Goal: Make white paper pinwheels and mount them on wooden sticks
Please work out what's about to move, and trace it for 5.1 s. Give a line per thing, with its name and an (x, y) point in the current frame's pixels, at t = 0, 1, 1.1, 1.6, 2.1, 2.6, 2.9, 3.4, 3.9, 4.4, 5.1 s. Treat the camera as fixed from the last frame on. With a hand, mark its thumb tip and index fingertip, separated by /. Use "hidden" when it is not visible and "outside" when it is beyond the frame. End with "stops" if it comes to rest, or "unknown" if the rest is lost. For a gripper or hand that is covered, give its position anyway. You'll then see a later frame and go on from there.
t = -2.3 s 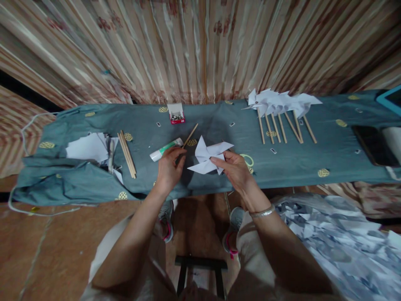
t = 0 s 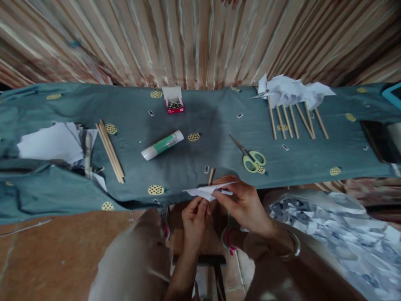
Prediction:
white paper pinwheel: (209, 191) (213, 182) (212, 182) (211, 180) (208, 177) (207, 177) (209, 176) (208, 177) (208, 178) (209, 177) (206, 167)
wooden stick: (210, 180) (212, 175) (212, 175) (209, 174) (209, 174) (209, 175) (209, 175) (210, 177) (210, 177) (210, 178) (206, 204)
left hand: (210, 198)/(212, 202) (210, 195)/(212, 198) (210, 195)/(212, 199) (209, 194)/(208, 200) (207, 193)/(209, 207) (206, 194)/(208, 207) (207, 194)/(209, 207) (206, 196)/(210, 207) (208, 195)/(210, 207) (207, 197)/(208, 208) (210, 193)/(211, 194)
right hand: (214, 193)/(210, 194) (223, 184)/(214, 178) (221, 184)/(214, 178) (218, 181)/(213, 177) (216, 179)/(210, 173) (217, 177)/(209, 174) (218, 175)/(210, 174) (216, 176)/(210, 174) (215, 179)/(210, 175) (217, 176)/(210, 174) (207, 168)/(208, 170)

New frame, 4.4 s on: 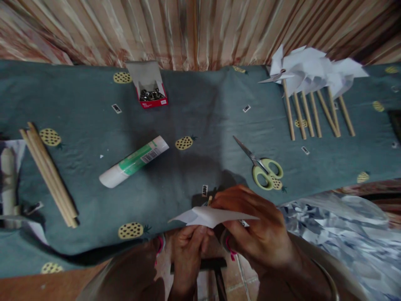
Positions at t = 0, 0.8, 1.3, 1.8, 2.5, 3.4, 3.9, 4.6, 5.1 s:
white paper pinwheel: (210, 217) (203, 190) (204, 190) (203, 190) (203, 186) (203, 191) (203, 192) (225, 171) (245, 150)
wooden stick: (210, 201) (206, 249) (211, 263) (211, 262) (211, 258) (195, 269) (200, 270) (206, 262) (219, 222)
left hand: (206, 224)/(208, 236) (213, 235)/(212, 224) (219, 256)/(213, 230) (219, 253)/(212, 230) (216, 251)/(214, 228) (206, 261)/(201, 238) (211, 269)/(205, 243) (230, 260)/(210, 227) (247, 222)/(224, 194)
right hand: (222, 213)/(211, 213) (205, 191)/(207, 192) (206, 191)/(219, 192) (202, 194)/(217, 190) (197, 195)/(210, 187) (198, 201)/(210, 193) (197, 201)/(210, 192) (250, 145)/(239, 157) (297, 143)/(268, 143)

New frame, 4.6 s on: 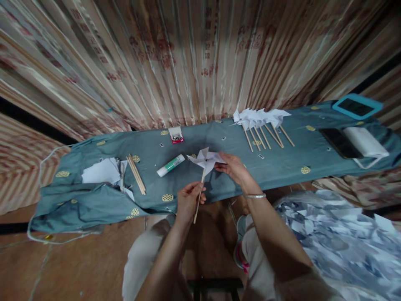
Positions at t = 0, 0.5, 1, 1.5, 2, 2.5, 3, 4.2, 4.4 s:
white paper pinwheel: (206, 161) (212, 152) (205, 149) (201, 146) (198, 145) (198, 146) (199, 147) (203, 148) (203, 148)
wooden stick: (200, 191) (205, 179) (200, 176) (198, 174) (198, 172) (198, 172) (198, 172) (201, 176) (201, 175)
left hand: (205, 183)/(203, 184) (211, 172)/(208, 172) (206, 170)/(203, 167) (203, 168)/(199, 166) (202, 167)/(199, 165) (202, 168)/(199, 165) (203, 168)/(199, 166) (206, 171)/(203, 169) (205, 171)/(203, 169)
right hand: (216, 151)/(215, 158) (226, 147)/(225, 150) (216, 149)/(216, 152) (217, 146)/(213, 155) (209, 153)/(207, 158) (202, 157)/(205, 165) (201, 158)/(205, 166) (216, 149)/(217, 155) (216, 151)/(216, 155)

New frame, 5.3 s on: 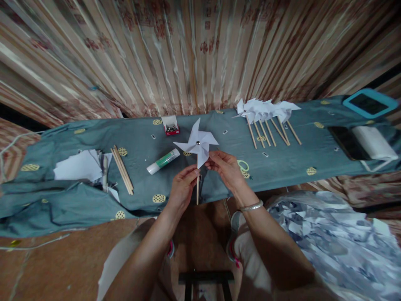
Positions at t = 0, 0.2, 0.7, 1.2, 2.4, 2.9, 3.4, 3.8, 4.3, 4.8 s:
white paper pinwheel: (198, 143) (198, 143) (198, 142) (205, 145) (201, 136) (203, 132) (203, 130) (200, 131) (189, 132) (208, 125)
wooden stick: (198, 174) (198, 174) (197, 174) (201, 177) (201, 165) (202, 160) (201, 159) (198, 162) (191, 167) (210, 161)
left hand: (202, 170)/(199, 166) (203, 170)/(199, 166) (202, 170)/(198, 166) (206, 172)/(202, 170) (206, 163)/(201, 160) (206, 159)/(202, 156) (206, 157)/(201, 155) (204, 159)/(200, 156) (197, 162)/(193, 158) (192, 163)/(190, 159)
right hand: (209, 155)/(208, 157) (207, 155)/(206, 158) (205, 156)/(205, 164) (227, 144)/(226, 148) (205, 151)/(209, 159) (203, 150)/(205, 159) (203, 150)/(205, 158) (203, 155)/(203, 160) (189, 182)/(193, 182) (209, 173)/(211, 176)

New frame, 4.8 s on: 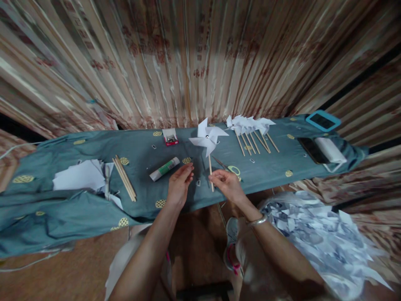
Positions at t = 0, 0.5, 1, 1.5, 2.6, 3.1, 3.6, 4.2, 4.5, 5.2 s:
white paper pinwheel: (207, 136) (230, 124) (229, 127) stops
wooden stick: (210, 166) (235, 143) stops
left hand: (195, 167)/(192, 165) (195, 168)/(192, 166) (193, 168)/(191, 166) (194, 169)/(192, 166) (194, 215)/(194, 217) unknown
right hand: (208, 177)/(209, 180) (235, 148)/(235, 152) (236, 147)/(237, 148) (237, 147)/(239, 147) (197, 175)/(194, 171) stops

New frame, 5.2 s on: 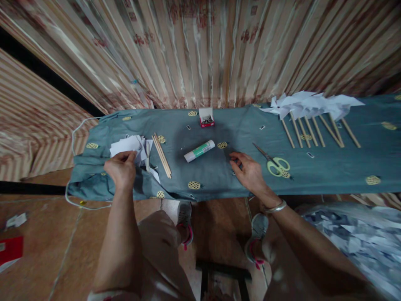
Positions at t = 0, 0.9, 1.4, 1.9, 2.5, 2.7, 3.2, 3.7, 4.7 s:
white paper square: (127, 146) (127, 146) (127, 146) (127, 146) (128, 149) (127, 147) (212, 152) (240, 171) (237, 169)
right hand: (232, 161)/(228, 156) (155, 185)/(150, 175) (161, 194)/(157, 181) (167, 199)/(162, 188) (179, 199)/(173, 189) (190, 196)/(183, 186) (238, 170)/(235, 157) (252, 181)/(246, 177) (243, 166)/(242, 168)

